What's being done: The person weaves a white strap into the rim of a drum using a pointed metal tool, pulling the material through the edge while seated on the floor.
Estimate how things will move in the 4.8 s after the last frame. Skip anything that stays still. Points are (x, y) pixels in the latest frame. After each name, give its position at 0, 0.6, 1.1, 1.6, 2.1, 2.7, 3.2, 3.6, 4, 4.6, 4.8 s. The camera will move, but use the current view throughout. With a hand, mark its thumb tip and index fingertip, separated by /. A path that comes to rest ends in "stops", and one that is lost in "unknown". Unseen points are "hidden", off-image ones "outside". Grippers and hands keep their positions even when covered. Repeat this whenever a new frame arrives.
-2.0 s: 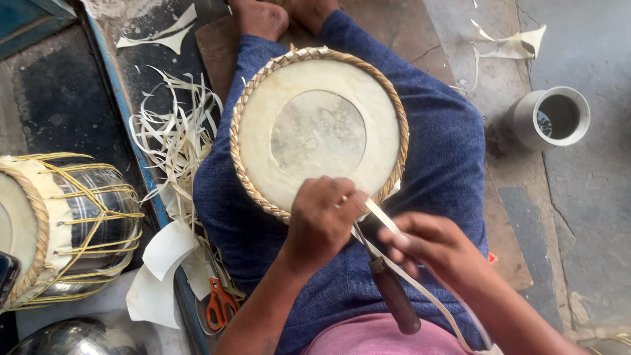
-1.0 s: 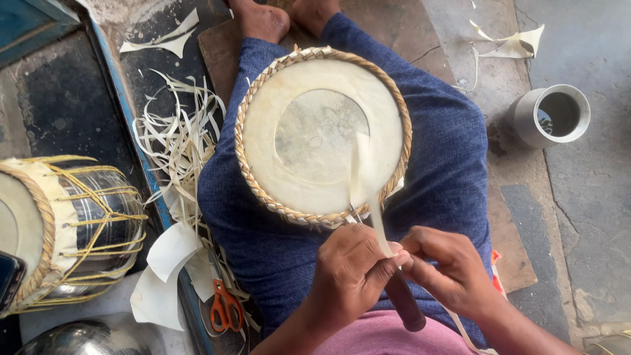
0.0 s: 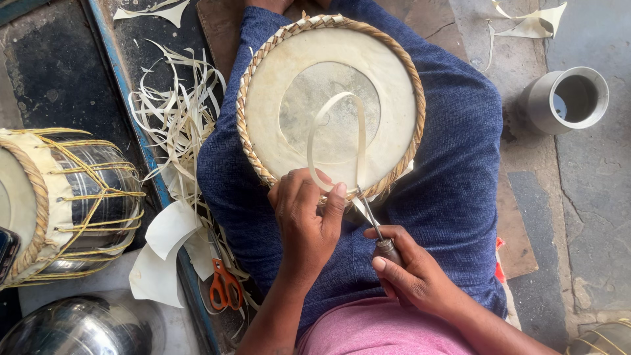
steel drum with braided rim being woven: (331, 110) (329, 112) (338, 106) (340, 108) (332, 109) (324, 110) (331, 109) (350, 97) (335, 125) (308, 122) (301, 117)
wooden-handled awl: (385, 247) (435, 256) (541, 190) (526, 185) (526, 185) (526, 185) (526, 185) (537, 203) (545, 192) (384, 165) (380, 166)
white hide strap: (340, 97) (356, 157) (377, 213) (389, 218) (422, 227) (314, 156) (422, 173) (318, 96) (269, 47) (306, 29) (306, 29)
white hide strap: (363, 211) (363, 211) (363, 211) (363, 211) (363, 211) (363, 211) (363, 211) (429, 200) (313, 19) (309, 30) (324, 28)
left hand: (345, 187)/(332, 198) (367, 194)/(355, 197) (363, 196)/(359, 193) (363, 195)/(358, 193) (353, 211)/(357, 189) (361, 199)/(350, 191) (354, 198)/(356, 192) (361, 155)/(343, 155) (325, 63)/(300, 92) (325, 107)/(313, 93) (352, 129)/(313, 96)
right hand: (375, 259)/(368, 235) (439, 287)/(431, 258) (538, 195)/(544, 180) (381, 227)/(399, 238) (462, 220)/(454, 197) (386, 210)/(386, 234) (448, 190)/(434, 211) (539, 205)/(553, 194) (542, 215)/(549, 199) (398, 198)/(397, 151) (397, 202)/(396, 152)

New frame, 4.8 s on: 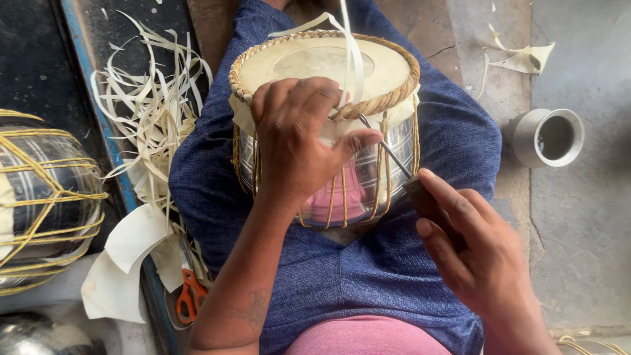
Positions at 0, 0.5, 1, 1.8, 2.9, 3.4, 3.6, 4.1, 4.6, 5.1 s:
steel drum with braided rim being woven: (327, 123) (309, 117) (309, 116) (321, 122) (348, 121) (351, 122) (351, 115) (363, 112) (363, 112) (348, 116)
wooden-handled awl: (414, 185) (425, 170) (415, 168) (377, 173) (371, 168) (391, 179) (391, 179) (391, 179) (391, 179) (372, 158)
white hide strap: (345, 25) (345, 25) (345, 25) (345, 25) (244, 11) (375, 157) (425, 177) (339, 75) (371, 23) (250, 8)
left hand: (385, 142)/(339, 100) (390, 143)/(330, 120) (369, 121)/(330, 112) (359, 119)/(328, 110) (350, 116)/(342, 108) (345, 112)/(350, 101) (339, 84)/(342, 72) (420, 197)/(416, 177) (427, 191)/(423, 182) (322, 72)/(319, 73)
right hand: (422, 224)/(428, 172) (443, 208)/(441, 155) (425, 198)/(430, 157) (396, 202)/(389, 170) (372, 221)/(378, 169) (409, 182)/(394, 193) (573, 287)/(539, 283) (408, 206)/(399, 198) (422, 189)/(416, 184) (379, 207)/(389, 164)

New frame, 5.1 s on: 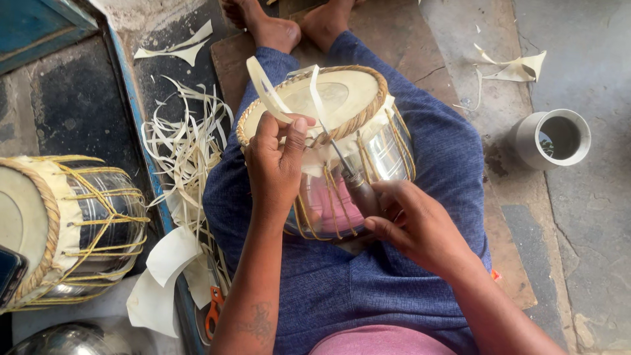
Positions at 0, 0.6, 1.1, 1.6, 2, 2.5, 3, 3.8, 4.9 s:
steel drum with braided rim being woven: (327, 150) (312, 154) (309, 154) (313, 156) (314, 157) (314, 157) (319, 152) (320, 157) (325, 146)
wooden-handled awl: (355, 182) (352, 183) (348, 182) (347, 182) (348, 184) (341, 201) (484, 258) (535, 229) (535, 229)
white hide strap: (260, 81) (258, 78) (256, 66) (254, 69) (259, 66) (266, 66) (411, 163) (335, 153) (350, 181)
left hand: (303, 120)/(304, 121) (302, 114)/(294, 128) (313, 114)/(309, 118) (306, 113)/(303, 120) (309, 111)/(307, 118) (325, 117)/(315, 126) (326, 121)/(315, 127) (326, 139)/(319, 135) (325, 149)/(317, 138)
right hand: (367, 224)/(375, 187) (368, 220)/(378, 186) (363, 224)/(375, 184) (364, 224)/(375, 185) (364, 222)/(374, 184) (363, 204)/(334, 190) (485, 285)/(472, 257) (351, 165)/(360, 149) (356, 221)/(359, 215)

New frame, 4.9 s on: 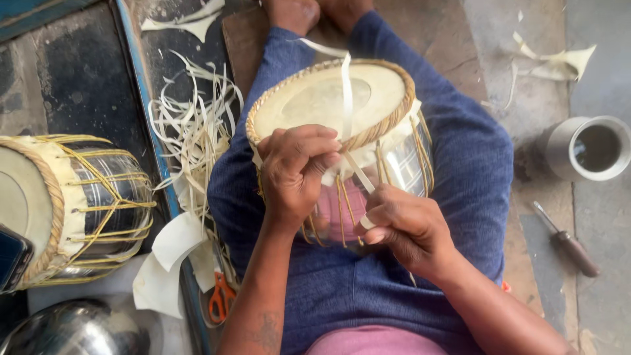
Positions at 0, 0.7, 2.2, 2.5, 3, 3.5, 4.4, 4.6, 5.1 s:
steel drum with braided rim being woven: (340, 148) (364, 156) (333, 149) (327, 138) (332, 148) (326, 157) (330, 159) (330, 159) (334, 166)
wooden-handled awl: (569, 243) (564, 243) (398, 200) (370, 168) (378, 199) (375, 251) (375, 251) (375, 251) (369, 223)
white hide strap: (346, 69) (346, 69) (346, 69) (346, 69) (346, 69) (424, 212) (313, 156) (317, 128) (291, 44)
white hide strap: (363, 182) (403, 264) stops
left hand: (340, 150)/(332, 138) (361, 124)/(350, 128) (378, 168)/(331, 147) (367, 147)/(340, 141) (353, 141)/(343, 143) (349, 176)/(350, 174) (376, 219)/(366, 200) (390, 219)/(380, 207) (323, 151)/(317, 150)
right hand: (367, 233)/(370, 225) (558, 238)/(572, 232) (416, 229)/(416, 189) (392, 201)/(395, 169) (389, 240)/(399, 191) (394, 191)/(375, 172) (381, 228)/(374, 218) (397, 220)/(395, 216) (382, 226)/(384, 213)

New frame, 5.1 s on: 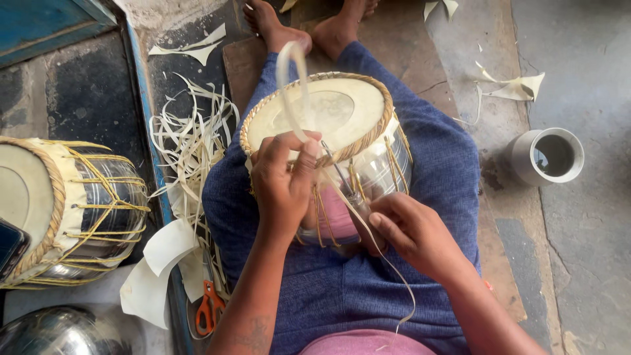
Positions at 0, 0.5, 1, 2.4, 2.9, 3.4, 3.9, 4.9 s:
steel drum with braided rim being woven: (327, 154) (327, 152) (323, 155) (325, 152) (327, 153) (327, 155) (325, 166) (318, 154)
wooden-handled awl: (360, 209) (356, 203) (351, 199) (359, 211) (493, 245) (524, 234) (515, 247) (515, 247)
white hide strap: (290, 51) (278, 72) (276, 77) (296, 90) (434, 179) (400, 169) (366, 168) (349, 163)
left hand: (317, 142)/(312, 143) (314, 138)/(304, 148) (312, 138)/(302, 150) (337, 144)/(325, 146) (339, 143)/(325, 141) (329, 153)/(325, 139) (330, 161)/(323, 144) (331, 159)/(321, 151)
right hand: (373, 217)/(375, 206) (359, 239)/(373, 202) (367, 243)/(351, 226) (358, 225)/(343, 208) (473, 248)/(495, 235) (513, 243)/(532, 231) (385, 179)/(386, 161) (358, 170)/(353, 178)

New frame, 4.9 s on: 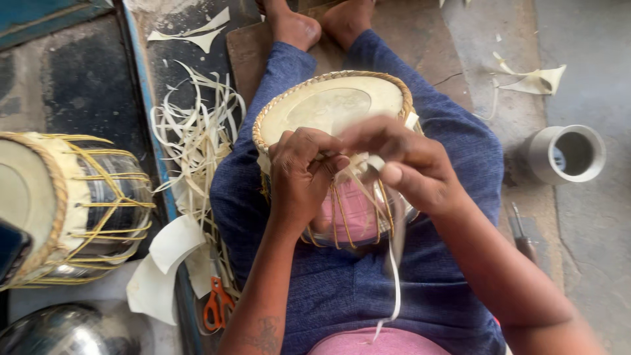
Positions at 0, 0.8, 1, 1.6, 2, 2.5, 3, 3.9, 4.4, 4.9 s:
steel drum with braided rim being woven: (337, 153) (352, 147) (357, 144) (359, 143) (365, 151) (354, 160) (336, 156) (337, 155) (329, 152) (347, 153)
wooden-handled awl: (523, 239) (523, 239) (523, 239) (527, 245) (578, 237) (593, 166) (534, 164) (329, 157) (308, 155) (346, 188)
white hide strap: (371, 163) (363, 174) (362, 168) (456, 211) stops
left hand: (349, 157)/(340, 149) (348, 154)/(334, 139) (349, 153)/(339, 144) (371, 222)/(358, 205) (368, 226)/(358, 210) (366, 246)/(357, 231) (348, 222)/(344, 212) (345, 223)/(344, 211) (327, 215)/(327, 200) (337, 206)/(336, 196)
right hand: (387, 176)/(378, 182) (367, 196)/(384, 183) (368, 205)/(375, 197) (523, 259)/(537, 252) (575, 245)/(598, 246) (578, 170)/(605, 162) (522, 176)/(518, 168) (352, 145)/(357, 160) (321, 130)/(310, 143) (318, 131)/(313, 146)

